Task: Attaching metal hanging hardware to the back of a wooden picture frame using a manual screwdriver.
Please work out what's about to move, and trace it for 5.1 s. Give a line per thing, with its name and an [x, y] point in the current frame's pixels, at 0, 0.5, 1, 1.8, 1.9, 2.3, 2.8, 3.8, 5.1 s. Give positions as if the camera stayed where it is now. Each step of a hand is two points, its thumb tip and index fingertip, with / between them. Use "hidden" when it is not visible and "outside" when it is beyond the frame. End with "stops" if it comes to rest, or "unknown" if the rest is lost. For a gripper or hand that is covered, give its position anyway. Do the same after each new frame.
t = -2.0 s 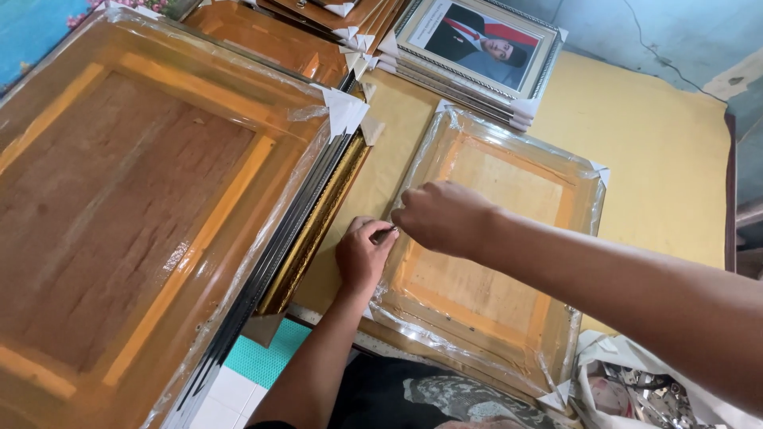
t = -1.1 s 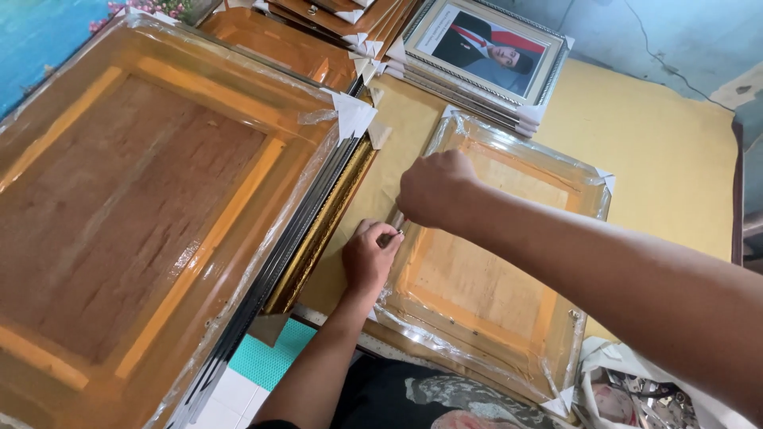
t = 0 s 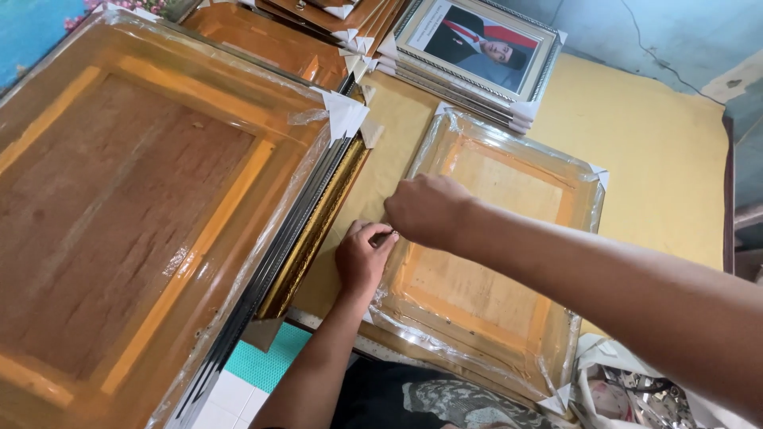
screwdriver with clear and red handle: hidden [396, 227] [409, 217] [408, 216] [407, 216] [407, 216] [406, 217] [397, 222] [400, 223]
right hand: [405, 211]/[416, 225] [399, 224]/[420, 220] [426, 207]/[405, 209] [413, 217]/[422, 224] [406, 216]/[419, 226] [413, 211]/[404, 196] [406, 209]/[415, 209] [409, 211]/[421, 211] [429, 213]/[417, 221]

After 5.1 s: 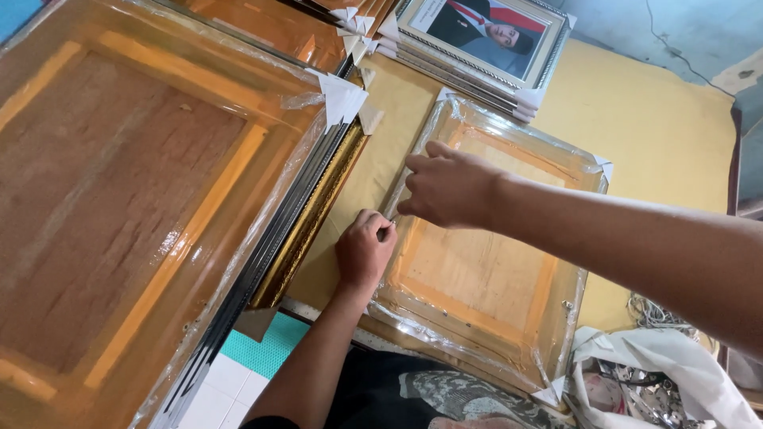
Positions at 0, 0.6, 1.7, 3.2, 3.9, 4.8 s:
right hand: [428, 204]/[416, 212] [428, 199]/[404, 190] [403, 193]/[412, 206] [407, 194]/[422, 198] [400, 201]/[406, 194] [420, 195]/[397, 198]

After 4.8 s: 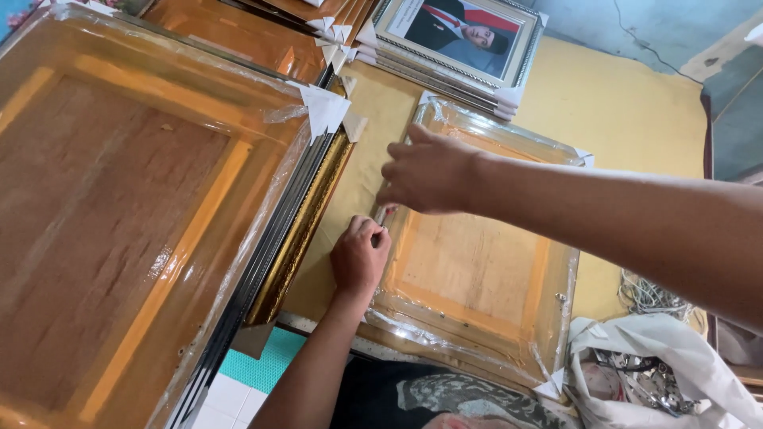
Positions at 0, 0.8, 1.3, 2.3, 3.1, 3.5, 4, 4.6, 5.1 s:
screwdriver with clear and red handle: [390, 210] [389, 215] [392, 208] hidden hidden [386, 207] [440, 218] [499, 230] [502, 245]
right hand: [409, 196]/[387, 201] [421, 204]/[403, 210] [394, 200]/[393, 171] [403, 218]/[396, 213] [385, 210]/[399, 205] [394, 198]/[386, 195] [394, 204]/[399, 210] [520, 248]/[500, 254] [519, 268]/[502, 267]

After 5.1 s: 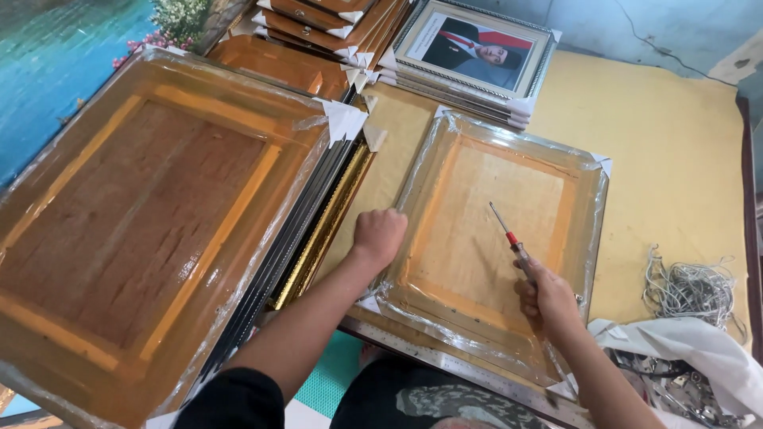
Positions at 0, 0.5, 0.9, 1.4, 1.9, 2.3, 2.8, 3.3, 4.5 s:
screwdriver with clear and red handle: [514, 242] [519, 240] [517, 240] [527, 241] [528, 238] [528, 237] [452, 217] [417, 205] [396, 203]
right hand: [530, 263]/[515, 263] [537, 260]/[515, 266] [534, 257]/[514, 264] [544, 264]/[523, 265] [543, 264]/[524, 263] [543, 265]/[524, 261] [474, 231]/[472, 207] [435, 202]/[424, 197] [402, 197]/[404, 196]

